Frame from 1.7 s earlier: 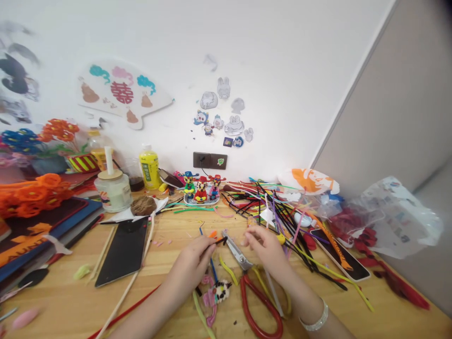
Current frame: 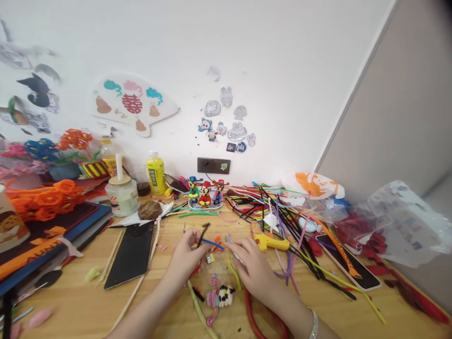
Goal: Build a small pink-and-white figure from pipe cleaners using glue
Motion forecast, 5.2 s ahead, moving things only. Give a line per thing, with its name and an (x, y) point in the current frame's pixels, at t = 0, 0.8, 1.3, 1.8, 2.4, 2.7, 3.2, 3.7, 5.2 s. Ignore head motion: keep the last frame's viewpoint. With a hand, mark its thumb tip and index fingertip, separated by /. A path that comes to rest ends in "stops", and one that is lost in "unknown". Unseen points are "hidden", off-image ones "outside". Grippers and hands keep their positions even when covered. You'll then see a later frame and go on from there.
black pipe cleaner: (201, 237) (216, 241) (222, 244) stops
short blue pipe cleaner: (208, 242) (219, 257) stops
small lighter: (210, 258) (250, 232) (241, 249) (240, 250) (239, 249) (242, 245) (240, 250) stops
left hand: (213, 242)/(205, 240) (218, 244)/(220, 254) (217, 250)/(222, 250) stops
right hand: (239, 260)/(224, 248) (249, 240)/(244, 244) (243, 246)/(246, 262) (242, 249)/(247, 263) (241, 249)/(246, 263) (244, 244)/(248, 258) (241, 249)/(248, 262) (242, 245)/(244, 259) (241, 248)/(242, 261)

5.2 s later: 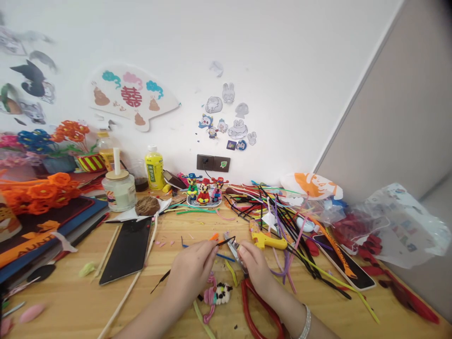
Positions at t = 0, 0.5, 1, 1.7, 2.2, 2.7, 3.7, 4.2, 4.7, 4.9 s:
black pipe cleaner: (220, 244) (220, 243) (215, 241) (207, 232) (204, 228) (203, 229) (208, 232) (212, 235) stops
red-handled scissors: (249, 282) (249, 282) (249, 282) (248, 269) (254, 254) (254, 263) (254, 265) (250, 264) (246, 263) (245, 261)
small lighter: (237, 246) (239, 237) (234, 245) hidden hidden hidden hidden hidden hidden hidden
left hand: (215, 250)/(218, 250) (215, 249)/(219, 245) (212, 246)/(214, 244) (204, 239)/(206, 240) (201, 236)/(204, 236) (199, 236)/(204, 234) (203, 239)/(208, 239) (208, 241)/(213, 241) (208, 241)/(212, 243) (210, 242)/(213, 246)
right hand: (239, 247)/(239, 259) (241, 243)/(238, 238) (240, 252)/(229, 239) (257, 279)/(252, 262) (255, 258)/(249, 247) (248, 281)/(244, 252) (250, 281)/(244, 251) (244, 283)/(244, 248) (243, 281)/(242, 243) (241, 276)/(241, 244)

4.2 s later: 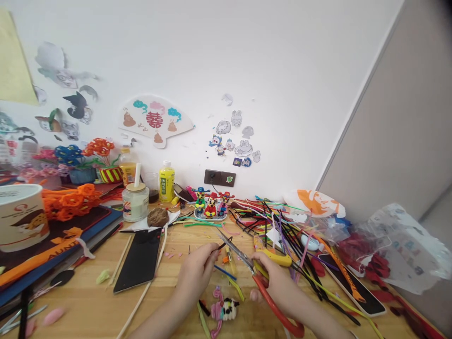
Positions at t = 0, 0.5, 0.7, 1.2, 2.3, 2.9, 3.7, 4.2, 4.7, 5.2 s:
black pipe cleaner: (220, 247) (222, 248) (222, 248) (210, 243) hidden hidden hidden hidden (205, 268) (197, 277)
red-handled scissors: (257, 277) (253, 276) (252, 274) (237, 261) (236, 266) (232, 267) (232, 269) (232, 269) (243, 257) (243, 253)
left hand: (217, 253)/(220, 253) (217, 253)/(220, 256) (218, 254)/(221, 259) (207, 248)/(211, 250) (210, 260)/(216, 264) (211, 246)/(213, 248) (210, 246)/(211, 246) (209, 244)/(211, 245) (205, 238)/(202, 242) (228, 262)/(227, 258)
right hand: (251, 297)/(250, 262) (250, 295)/(249, 256) (248, 290)/(248, 258) (238, 265)/(237, 252) (241, 269)/(238, 255) (239, 273)/(234, 255) (236, 273)/(233, 254) (236, 274)/(234, 262) (244, 260)/(243, 249) (233, 263)/(230, 265)

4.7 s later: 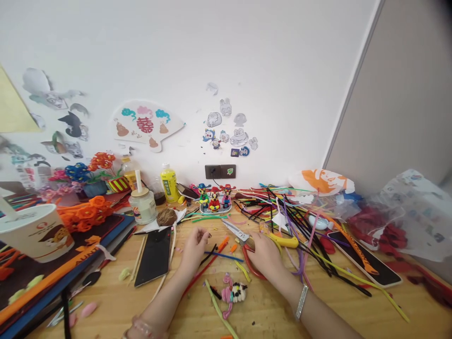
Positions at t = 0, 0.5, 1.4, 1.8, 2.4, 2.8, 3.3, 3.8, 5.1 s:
black pipe cleaner: (204, 261) (188, 272) stops
pink-and-white pipe cleaner figure: (234, 293) (234, 293) (235, 292) (237, 262) (238, 251) (231, 245) stops
left hand: (209, 232)/(208, 235) (232, 251)/(231, 247) (235, 301)/(233, 289) (232, 268)/(241, 260) (236, 264)/(240, 242) (236, 251)/(232, 237) (239, 253)/(235, 240) stops
right hand: (250, 247)/(249, 237) (238, 251)/(235, 254) (246, 246)/(244, 248) (244, 247)/(244, 249) (245, 241)/(245, 245) (246, 245)/(245, 247) (242, 252)/(241, 256) (242, 252)/(241, 256) (241, 253)/(241, 260)

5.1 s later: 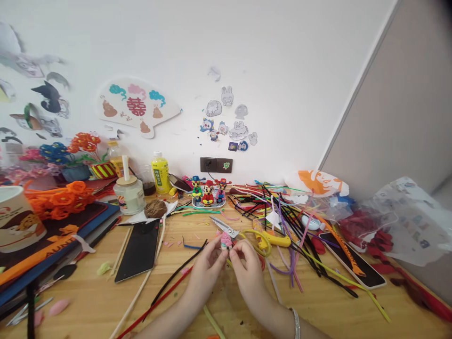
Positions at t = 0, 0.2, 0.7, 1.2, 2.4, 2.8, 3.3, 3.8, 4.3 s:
pink-and-white pipe cleaner figure: (227, 242) (227, 242) (226, 242) (226, 243) (224, 243) (228, 248) (227, 249) (228, 252) (227, 241)
left hand: (229, 250)/(227, 237) (230, 250)/(228, 237) (229, 249)/(227, 237) (230, 251)/(227, 238) (223, 242)/(226, 238) (229, 248)/(232, 247) (224, 243)/(218, 250) (224, 244)/(230, 248) (220, 243)/(223, 246)
right hand: (233, 251)/(233, 258) (232, 249)/(231, 255) (246, 240)/(243, 252) (234, 249)/(231, 255) (251, 231)/(248, 243) (233, 243)/(230, 239) (231, 245)/(229, 242) (230, 244)/(228, 243) (232, 244)/(229, 235)

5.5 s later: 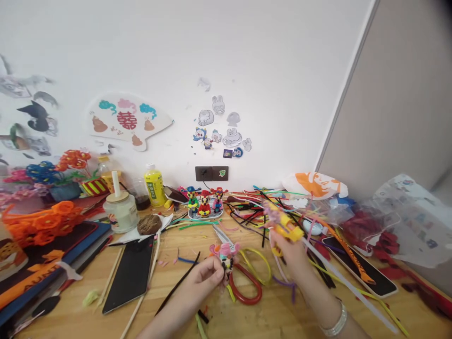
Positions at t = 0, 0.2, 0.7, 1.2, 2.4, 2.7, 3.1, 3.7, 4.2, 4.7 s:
pink-and-white pipe cleaner figure: (226, 257) (232, 269) (234, 268) (220, 250) (218, 249) (217, 248) (217, 253) (224, 256) (227, 259) (229, 261)
yellow hot glue gun: (286, 227) (258, 252) (260, 254) (260, 262) (254, 267) (253, 266) (259, 244) (267, 250) stops
left hand: (223, 270)/(220, 283) (228, 282)/(224, 293) (229, 274)/(230, 280) (222, 263)/(222, 267) (221, 261)/(222, 267) (220, 260)/(220, 265) (216, 256)/(217, 259) (224, 263)/(224, 269) (230, 271)/(229, 279) (224, 265)/(224, 275)
right hand: (272, 234)/(270, 232) (242, 262)/(238, 250) (242, 263)/(239, 253) (249, 271)/(251, 274) (241, 273)/(253, 278) (242, 271)/(254, 276) (261, 245)/(263, 248) (232, 272)/(229, 269) (235, 273)/(230, 276) (241, 268)/(237, 269)

